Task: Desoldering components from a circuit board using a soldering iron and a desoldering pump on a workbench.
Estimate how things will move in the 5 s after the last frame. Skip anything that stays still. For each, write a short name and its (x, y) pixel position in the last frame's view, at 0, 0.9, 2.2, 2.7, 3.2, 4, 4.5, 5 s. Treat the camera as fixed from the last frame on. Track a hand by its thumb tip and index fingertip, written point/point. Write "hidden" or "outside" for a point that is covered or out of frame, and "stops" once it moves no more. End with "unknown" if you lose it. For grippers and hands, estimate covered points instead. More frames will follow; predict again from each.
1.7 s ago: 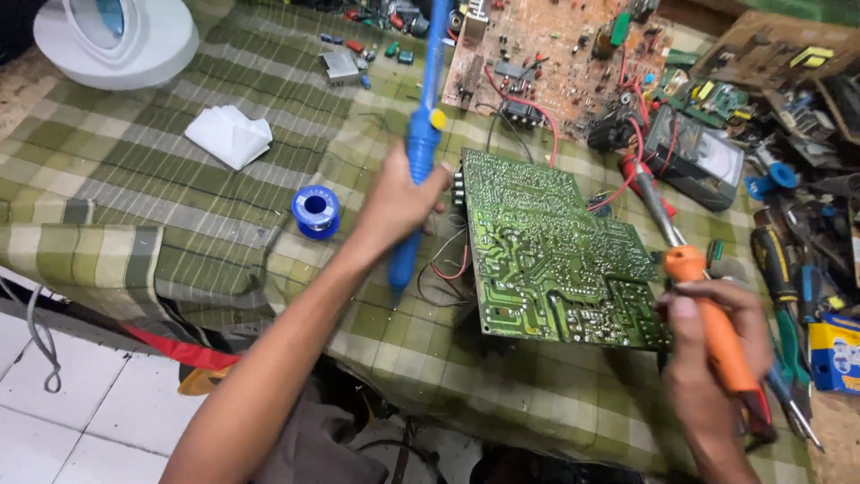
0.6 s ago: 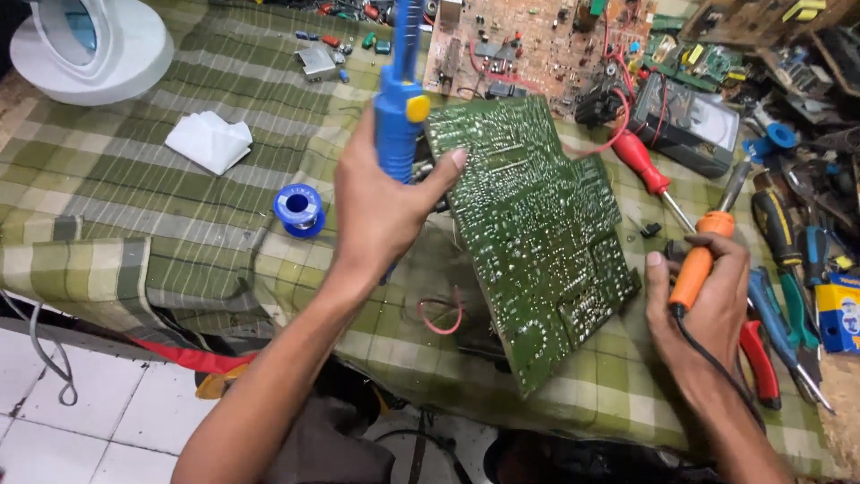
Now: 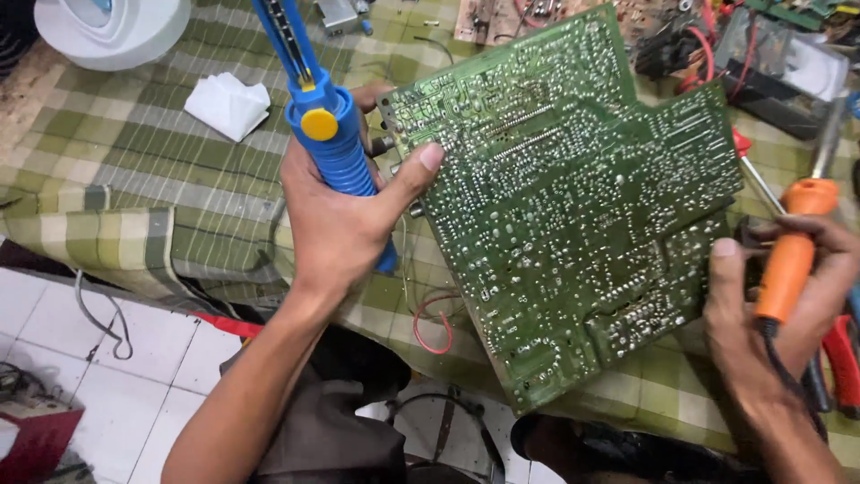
blue desoldering pump with yellow cap: (327, 132) (353, 160) (315, 395) (222, 381) (305, 389) (448, 456) (351, 163) (255, 144)
orange-handled soldering iron: (804, 222) (795, 142) hidden hidden hidden (647, 399) outside (827, 254)
large green circuit board: (564, 208) (571, 218) (556, 226) stops
left hand: (434, 147)/(383, 102) (417, 204)/(375, 169) (340, 429)/(306, 375) (268, 382)/(213, 370) (286, 425)/(284, 384) (527, 427)/(493, 461) (344, 210)/(416, 196) (172, 169)/(320, 158)
right hand: (733, 245)/(791, 226) (747, 178)/(762, 168) unknown

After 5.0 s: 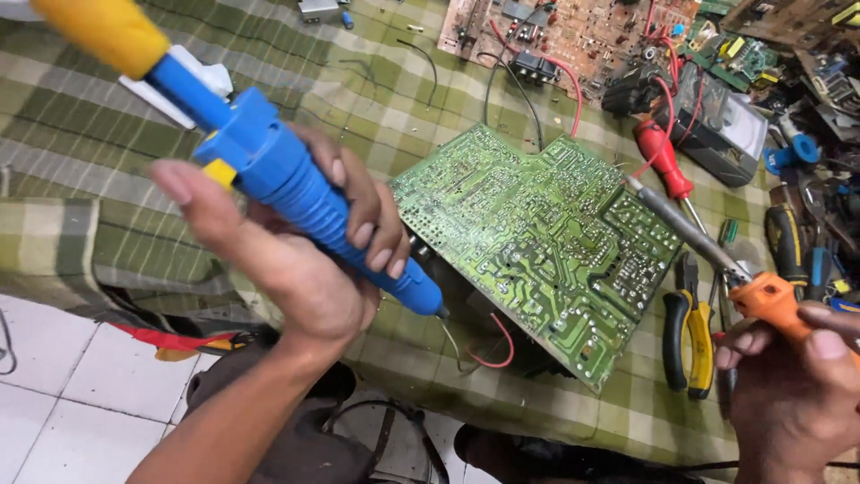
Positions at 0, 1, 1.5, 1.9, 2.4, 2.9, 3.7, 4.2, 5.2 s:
blue desoldering pump with yellow cap: (275, 168) (413, 200) (406, 217) (359, 197) (322, 116) (331, 52) (225, 85) (234, 96) (256, 101)
orange-handled soldering iron: (766, 298) (739, 217) (753, 226) (786, 309) (781, 355) (663, 334) (647, 333) (643, 336) (641, 338)
large green circuit board: (540, 245) (554, 246) (543, 249) (525, 250) (495, 254) stops
left hand: (174, 196)/(342, 185) (474, 232)/(436, 227) (449, 270)/(410, 216) (426, 229)/(389, 224) (380, 107)/(378, 117) (230, 10)/(352, 53) (108, 48)/(236, 65) (128, 57)/(245, 70) (157, 55)/(265, 74)
right hand: (819, 342)/(812, 310) (692, 239)/(735, 228) (705, 239)/(754, 230) (742, 335)/(795, 328) (808, 408)/(763, 385) (684, 365)/(689, 353) (675, 364)/(673, 349) (666, 363)/(665, 348) (657, 371)/(662, 356)

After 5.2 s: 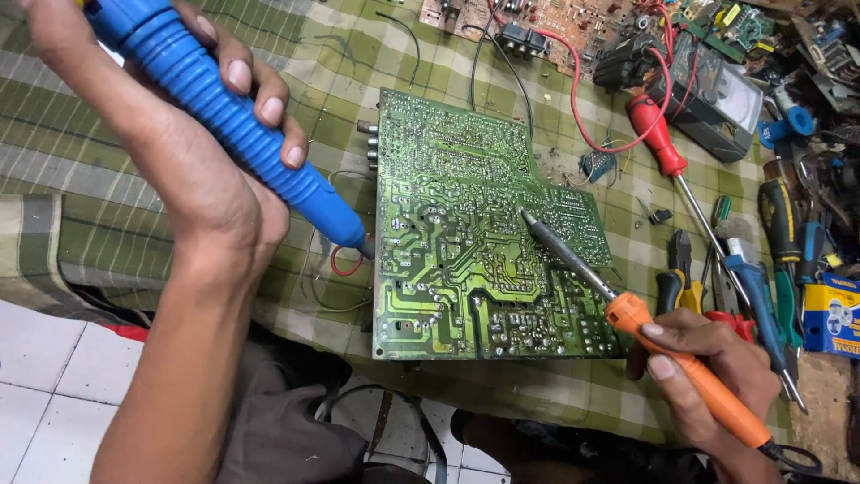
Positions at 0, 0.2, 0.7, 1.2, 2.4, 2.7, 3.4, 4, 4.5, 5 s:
blue desoldering pump with yellow cap: (185, 74) (187, 76) (152, 76) (209, 72) (240, 126) stops
orange-handled soldering iron: (638, 323) (638, 320) (648, 313) (646, 313) (650, 317) (650, 315) (651, 311) (655, 314) stops
blue solder wire spool: (260, 171) (260, 171) (260, 171) (260, 171) (497, 182) (507, 183) (519, 179) (388, 125) (275, 134) (303, 152)
left hand: (41, 15)/(211, 44) (48, 15)/(208, 44) outside/(171, 26) (237, 76)/(189, 46) (501, 235)/(515, 158) (519, 230)/(531, 165) (533, 220)/(537, 159) (413, 168)/(406, 85) (295, 161)/(276, 96) (310, 171)/(302, 119)
right hand: (655, 357)/(660, 341) (654, 355)/(659, 339) (672, 344)/(667, 325) (667, 342)/(664, 330) (670, 350)/(669, 334) (670, 348)/(666, 333) (672, 346)/(668, 331) (676, 347)/(671, 331) stops

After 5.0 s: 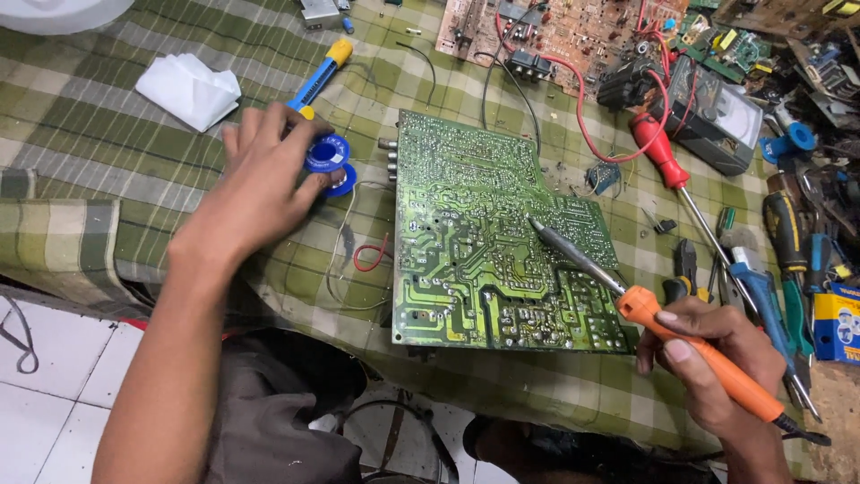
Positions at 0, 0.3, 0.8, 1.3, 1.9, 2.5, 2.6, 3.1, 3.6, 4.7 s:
blue desoldering pump with yellow cap: (298, 105) (298, 105) (298, 105) (259, 145) (457, 59) (629, 42) (618, 52) (562, 66) (556, 67) (611, 11)
orange-handled soldering iron: (648, 312) (647, 313) (646, 313) (645, 315) (654, 322) (658, 316) (658, 312) (652, 311) (653, 311) (852, 290)
left hand: (336, 178)/(330, 133) (323, 183)/(325, 146) (334, 201)/(317, 130) (273, 158)/(240, 143) outside/(505, 45) outside/(659, 8) outside/(639, 5) (573, 2)/outside (563, 7)/outside outside/(567, 19)
right hand: (669, 341)/(668, 327) (668, 343)/(665, 329) (666, 340)/(666, 329) (666, 341)/(663, 331) (675, 348)/(669, 338) (679, 344)/(672, 330) (677, 343)/(670, 329) (673, 339)/(670, 329) (677, 340)/(672, 330) outside/(854, 316)

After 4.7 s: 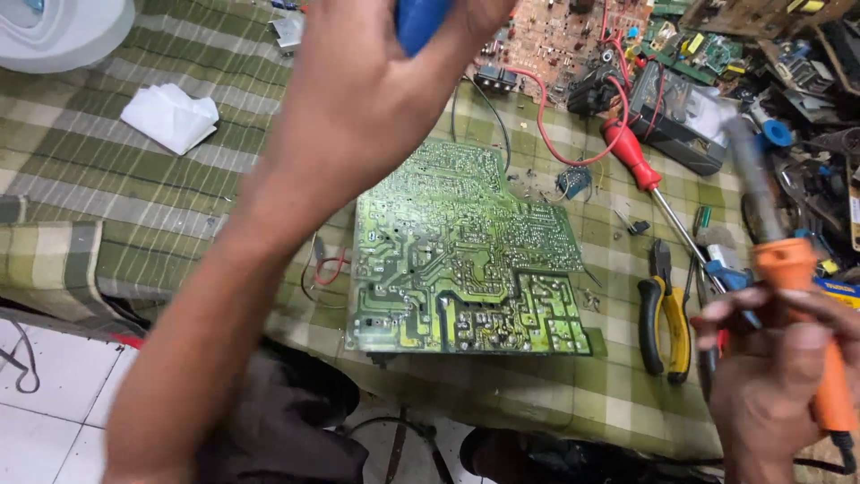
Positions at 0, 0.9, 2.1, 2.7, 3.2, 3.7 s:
blue desoldering pump with yellow cap: (422, 20) (422, 476) (444, 445) (441, 435) (436, 412) (432, 399)
orange-handled soldering iron: (789, 276) (722, 357) (791, 353) outside outside outside
left hand: outside/(434, 30) (483, 432)/(446, 466) (472, 414)/(454, 436) (484, 452)/(446, 408) (468, 444)/(449, 390) (475, 435)/(445, 387)
right hand: (805, 331)/(797, 301) (758, 469)/(753, 433) (820, 452)/(805, 405) outside outside outside

